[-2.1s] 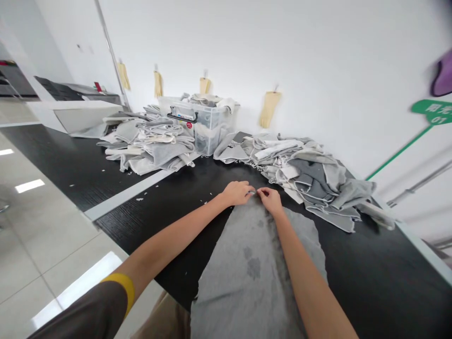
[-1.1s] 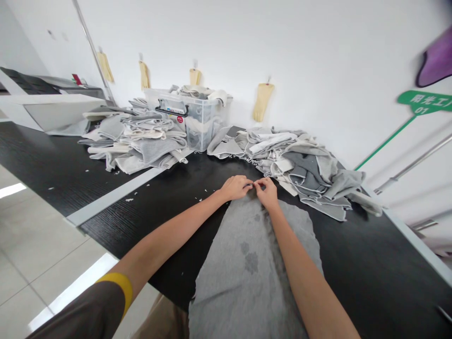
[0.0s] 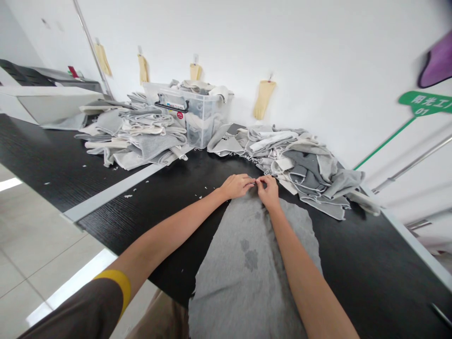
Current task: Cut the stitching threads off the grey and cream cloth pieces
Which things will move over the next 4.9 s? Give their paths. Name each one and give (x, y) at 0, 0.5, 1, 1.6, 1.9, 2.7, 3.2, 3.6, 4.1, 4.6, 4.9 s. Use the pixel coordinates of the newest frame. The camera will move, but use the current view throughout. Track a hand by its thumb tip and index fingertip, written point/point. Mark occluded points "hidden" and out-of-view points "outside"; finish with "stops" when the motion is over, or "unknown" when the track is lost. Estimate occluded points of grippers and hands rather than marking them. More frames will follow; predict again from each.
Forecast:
small blue thread snips: (250, 184) (249, 183) (250, 184) (249, 184) (247, 183) (249, 184) (250, 184) (249, 184) (247, 180) (228, 171) (197, 172)
left hand: (252, 185)/(255, 181) (252, 185)/(255, 181) (253, 186)/(256, 181) (253, 187)/(254, 186) (253, 186)/(255, 181) (253, 185)/(256, 182) (253, 185)/(257, 183) (253, 185)/(256, 183) (250, 184)/(252, 179) (235, 173)/(237, 168) (202, 172)/(205, 167)
right hand: (259, 181)/(257, 184) (259, 181)/(257, 183) (259, 180)/(258, 182) (257, 183)/(256, 185) (259, 181)/(258, 182) (260, 181)/(259, 182) (261, 181)/(259, 182) (263, 179)/(262, 180) (271, 177)/(268, 179) (262, 173)/(261, 176) (233, 183)/(232, 186)

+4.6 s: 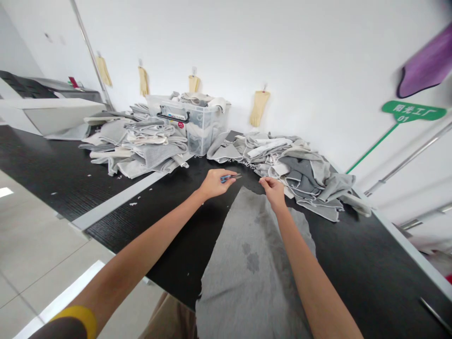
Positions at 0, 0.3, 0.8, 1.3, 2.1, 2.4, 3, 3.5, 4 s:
flat grey cloth piece with stains: (257, 268) (257, 268) (257, 268) (257, 268) (257, 268) (257, 268) (268, 271) (265, 271) (269, 272)
small blue thread snips: (229, 177) (200, 179) (196, 179) (196, 180) (197, 181) (203, 186) (236, 188) (259, 192) (276, 207)
left hand: (235, 179)/(237, 175) (204, 179)/(207, 174) (200, 180)/(202, 175) (200, 180)/(202, 175) (202, 181)/(204, 176) (209, 188)/(211, 182) (236, 187)/(241, 188) (268, 192)/(270, 193) (282, 208)/(282, 209)
right hand: (260, 179)/(260, 181) (233, 189)/(232, 191) (224, 195)/(220, 196) (215, 197)/(215, 198) (258, 193)/(251, 190) (310, 226)/(306, 220) (295, 204)/(290, 202) (293, 210)/(290, 210) (301, 206)/(297, 208)

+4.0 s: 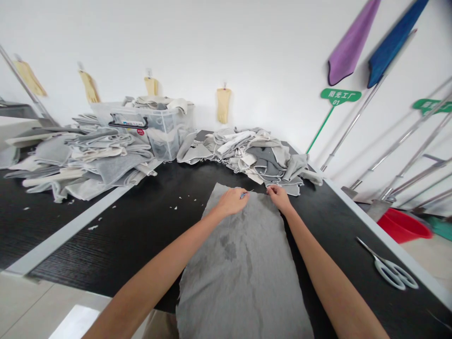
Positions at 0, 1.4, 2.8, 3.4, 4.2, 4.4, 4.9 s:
flat grey cloth piece with stains: (243, 254) (244, 255) (233, 266) (233, 266) (236, 267) stops
small blue thread snips: (244, 195) (242, 201) (169, 187) (175, 194) (148, 256) (148, 280) (168, 296)
left hand: (249, 194)/(251, 195) (246, 201)/(247, 199) (171, 186)/(178, 184) (179, 193)/(185, 192) (155, 255)/(168, 242) (153, 281)/(169, 265) (165, 306)/(181, 279)
right hand: (268, 189)/(265, 192) (268, 187)/(269, 191) (200, 192)/(188, 187) (179, 284)/(177, 272) (175, 301)/(167, 308) (179, 297)/(171, 305) (187, 290)/(186, 293)

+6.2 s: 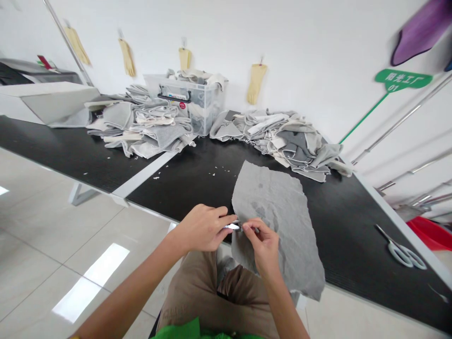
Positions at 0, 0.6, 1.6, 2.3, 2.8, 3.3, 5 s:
small blue thread snips: (230, 226) (233, 228) (223, 226) (186, 214) (188, 213) (184, 215) hidden
left hand: (231, 229)/(235, 221) (234, 230)/(239, 222) (224, 229)/(230, 221) (191, 214)/(195, 206) stops
right hand: (245, 226)/(244, 229) (245, 225)/(243, 230) (250, 222)/(248, 226) (239, 178)/(239, 181) (225, 166)/(222, 164) (238, 161)/(237, 161) unknown

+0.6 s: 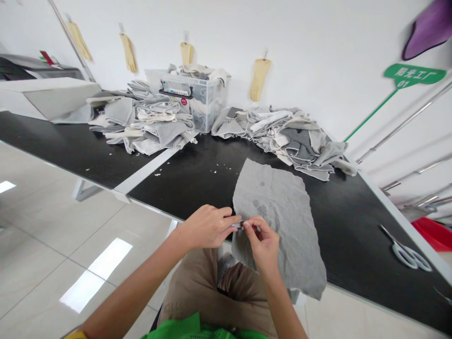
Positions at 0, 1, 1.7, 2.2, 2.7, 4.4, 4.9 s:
small blue thread snips: (234, 226) (224, 224) (187, 211) (189, 211) (185, 212) hidden hidden
left hand: (235, 228)/(240, 220) (225, 227)/(231, 219) (192, 212)/(195, 204) stops
right hand: (246, 224)/(245, 228) (251, 221)/(250, 224) (241, 176)/(240, 179) (226, 163)/(224, 162) (240, 158)/(239, 158) unknown

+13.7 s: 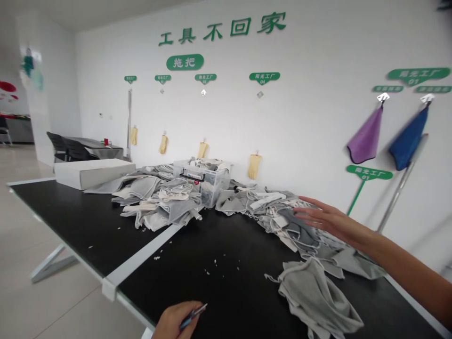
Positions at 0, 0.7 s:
right hand: (307, 208)/(299, 197) (327, 299)/(327, 291)

